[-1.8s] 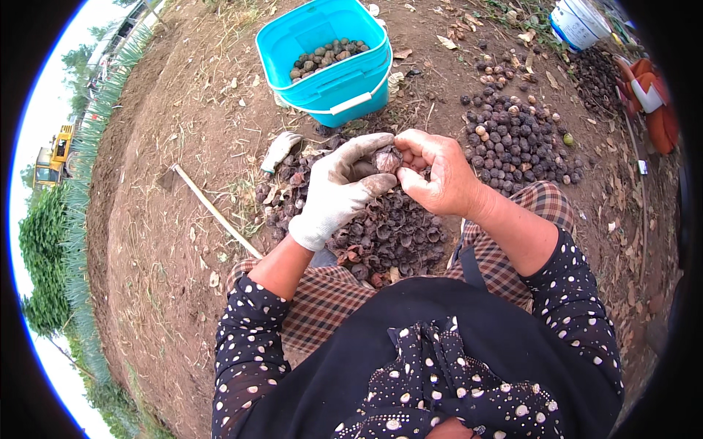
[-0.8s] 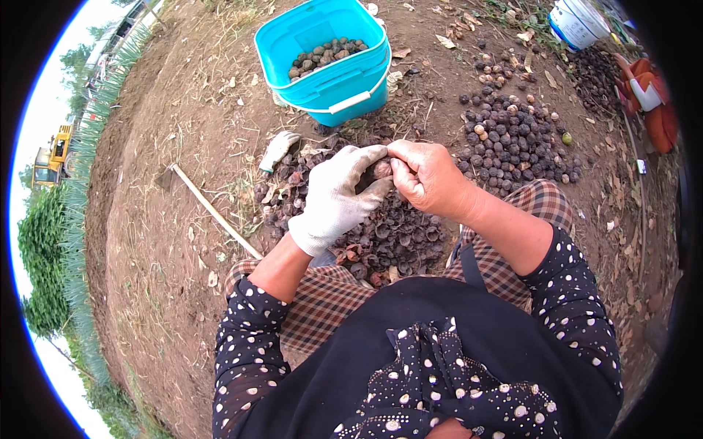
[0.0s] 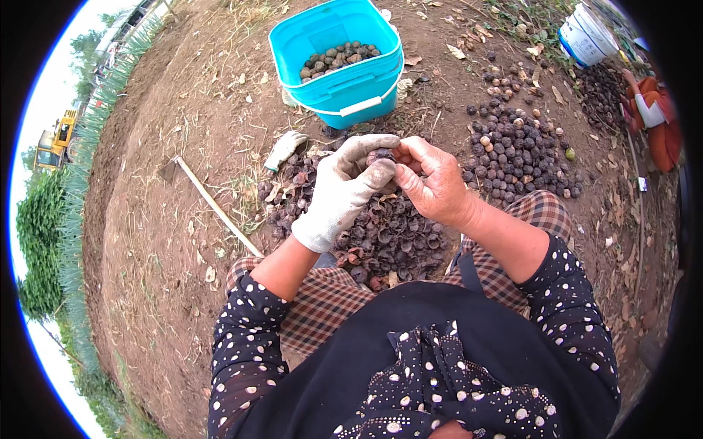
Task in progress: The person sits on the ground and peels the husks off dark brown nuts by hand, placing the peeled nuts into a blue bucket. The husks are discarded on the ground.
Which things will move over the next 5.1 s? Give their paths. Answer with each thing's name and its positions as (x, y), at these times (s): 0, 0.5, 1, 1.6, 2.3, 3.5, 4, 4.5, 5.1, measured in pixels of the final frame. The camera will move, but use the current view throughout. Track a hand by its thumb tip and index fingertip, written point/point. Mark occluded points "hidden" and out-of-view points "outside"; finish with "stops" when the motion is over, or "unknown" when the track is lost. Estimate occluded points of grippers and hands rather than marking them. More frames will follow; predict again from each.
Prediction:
partly husked brown walnut: (381, 157) (386, 162) (389, 173) (379, 155) (387, 163) (335, 66) hidden hidden hidden
pale tan walnut: (485, 140) (485, 140) (485, 140) (485, 140) (485, 140) (485, 140) (484, 145) (485, 148) (504, 113)
left hand: (391, 163)/(392, 140) (391, 166)/(393, 141) (396, 182)/(386, 133) (383, 153)/(385, 132) (395, 172)/(392, 137) (351, 65)/(339, 63) (359, 78)/(354, 67) (357, 78)/(352, 63) (351, 78)/(347, 64)
right hand: (390, 169)/(392, 155) (397, 163)/(399, 158) (401, 158)/(399, 157) (388, 173)/(392, 153) (424, 153)/(410, 135) (489, 126)/(485, 117) (490, 155)/(484, 145) (485, 153)/(484, 148) (519, 105)/(506, 104)

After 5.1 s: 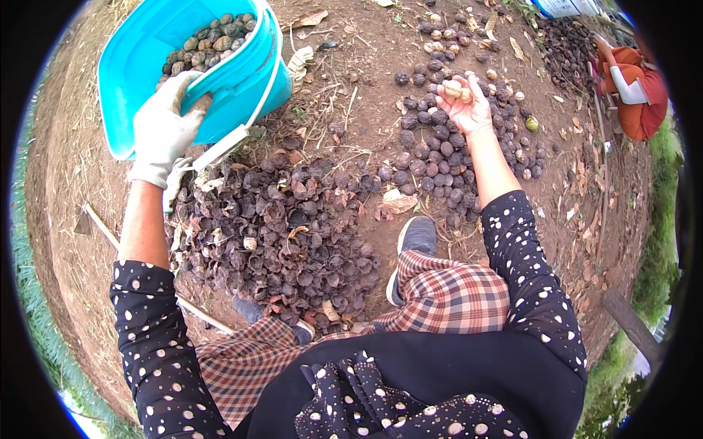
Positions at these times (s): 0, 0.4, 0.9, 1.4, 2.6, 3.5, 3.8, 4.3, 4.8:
pale tan walnut: (453, 90) (435, 92) hidden hidden hidden hidden hidden hidden hidden
dark brown walnut: hidden hidden (415, 164) (415, 132) (212, 366) (234, 350) (244, 371) (245, 355) (245, 378)
left hand: (205, 96)/(196, 74) (203, 96)/(195, 73) (199, 97)/(191, 76) (210, 105)/(186, 65) (247, 375)/(194, 346) (226, 366)/(234, 306) (223, 391)/(237, 338) (230, 353)/(238, 315) (239, 389)/(245, 347)
right hand: (475, 77)/(456, 76) (439, 80)/(436, 71) (422, 164)/(413, 154) (402, 137)/(404, 130) (200, 386)/(206, 348) (226, 364)/(212, 340) (247, 382)/(214, 355) (238, 377)/(218, 361) (245, 389)/(217, 371)

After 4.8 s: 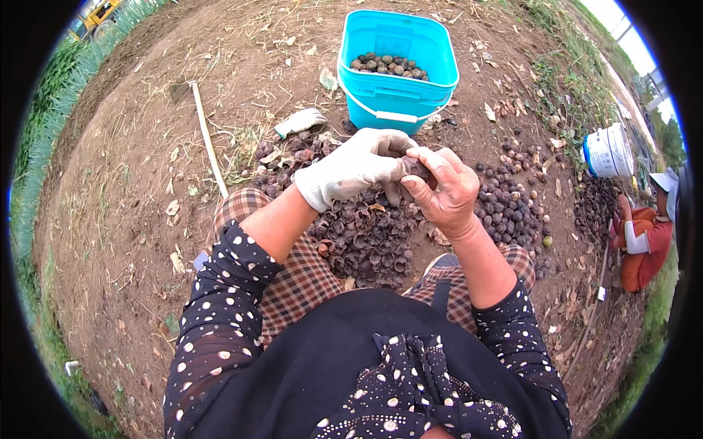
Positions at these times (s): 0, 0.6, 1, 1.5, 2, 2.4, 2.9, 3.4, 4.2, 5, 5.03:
dark brown walnut: (414, 169) (411, 179) (431, 160) (414, 157) (412, 166) (411, 163) (411, 164) (412, 166) (407, 172) (410, 163) (409, 162)
left hand: (413, 166)/(420, 161) (410, 181)/(414, 175) (404, 162)/(411, 161) (417, 156)/(406, 156) (424, 164)/(424, 161) (400, 169)/(407, 162) (413, 161)/(417, 161) (389, 171)/(409, 161) (401, 164)/(400, 161) stops
right hand: (400, 180)/(414, 148) (402, 181)/(409, 160) (446, 150)/(425, 143) (398, 178)/(419, 141) (400, 182)/(412, 143) (421, 168)/(407, 149) (397, 178)/(411, 146) (399, 173)/(411, 152) (396, 182)/(409, 153) (410, 165)/(409, 143) (409, 165)/(409, 144)

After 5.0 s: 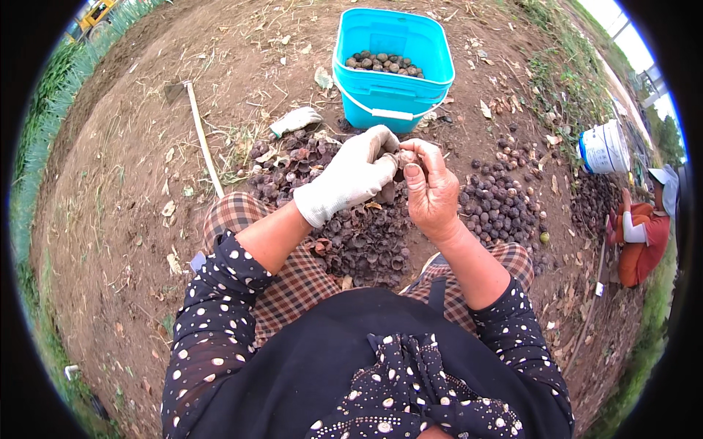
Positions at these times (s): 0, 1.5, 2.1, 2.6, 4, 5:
dark brown walnut: (405, 159) (405, 166) (412, 161) (398, 167) (386, 171) (401, 160)
left hand: (398, 159)/(400, 156) (400, 168)/(398, 162) (405, 185)/(409, 145) (400, 191)/(408, 152) (389, 183)/(399, 164) (405, 160)/(409, 143)
right hand: (406, 163)/(405, 141) (398, 178)/(396, 153) (415, 162)/(404, 142) (408, 177)/(399, 158) (402, 175)/(401, 171) (404, 175)/(397, 154)

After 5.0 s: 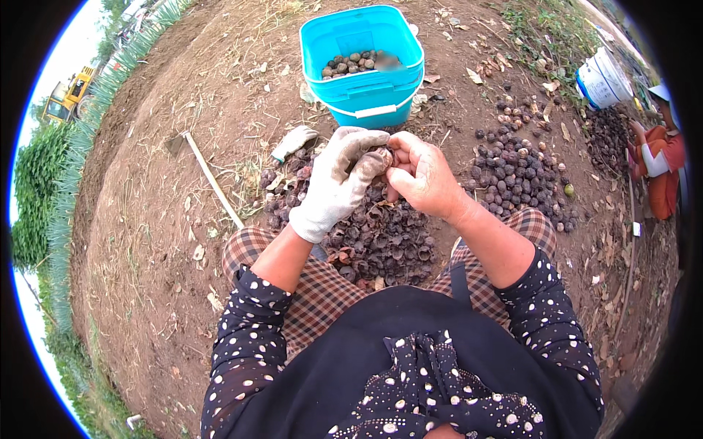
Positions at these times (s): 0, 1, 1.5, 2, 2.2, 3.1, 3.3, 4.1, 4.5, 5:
dark brown walnut: (380, 158) (364, 153) (373, 165) (370, 160) (372, 169) (371, 159) (372, 160) (380, 195) (350, 34) hidden
left hand: (381, 158)/(383, 140) (358, 146)/(372, 133) (387, 179)/(384, 138) (377, 174)/(374, 132) (376, 183)/(386, 143) (366, 153)/(377, 140) (356, 150)/(379, 142) (378, 171)/(381, 178) (346, 88)/(359, 92) (241, 212)/(251, 214)
right hand: (389, 172)/(377, 153) (402, 161)/(389, 152) (387, 155)/(391, 165) (387, 163)/(384, 154) (390, 175)/(387, 165) (380, 171)/(384, 153) (389, 167)/(385, 157) (401, 225)/(402, 214) (404, 227)/(401, 211) (418, 194)/(418, 175)

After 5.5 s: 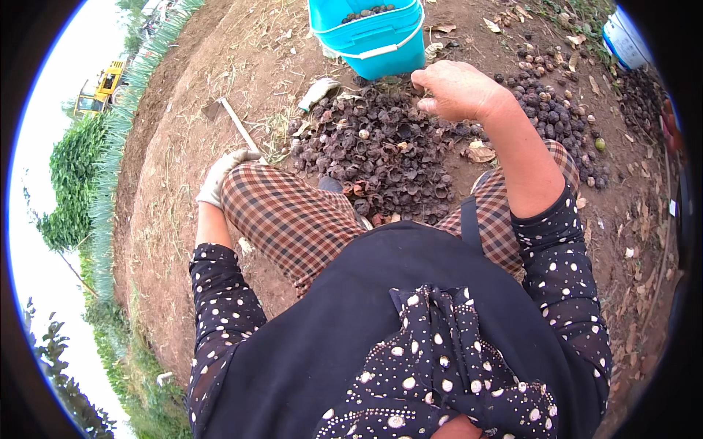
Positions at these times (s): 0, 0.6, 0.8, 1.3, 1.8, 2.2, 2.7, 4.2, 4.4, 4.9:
handful of dark unhusked walnuts: hidden hidden hidden (514, 133) (508, 125) (534, 127) (544, 130) (534, 134) (535, 133) (517, 112)
left hand: (246, 150)/(257, 153) (254, 143)/(260, 149) (272, 157)/(269, 156) (324, 149)/(325, 140) (331, 142)/(334, 131) (331, 142)/(334, 131) (332, 142)/(336, 131) (340, 136)/(343, 126) (340, 136)/(343, 126) (373, 121)/(379, 99)
right hand: (427, 104)/(426, 87) (548, 73)/(545, 72) (550, 98)/(550, 101) (514, 137)/(512, 130) (512, 122)/(508, 121) (523, 123)/(535, 125) (542, 116)/(538, 115) (526, 135)/(529, 131) (525, 135)/(529, 130) (526, 96)/(511, 92)

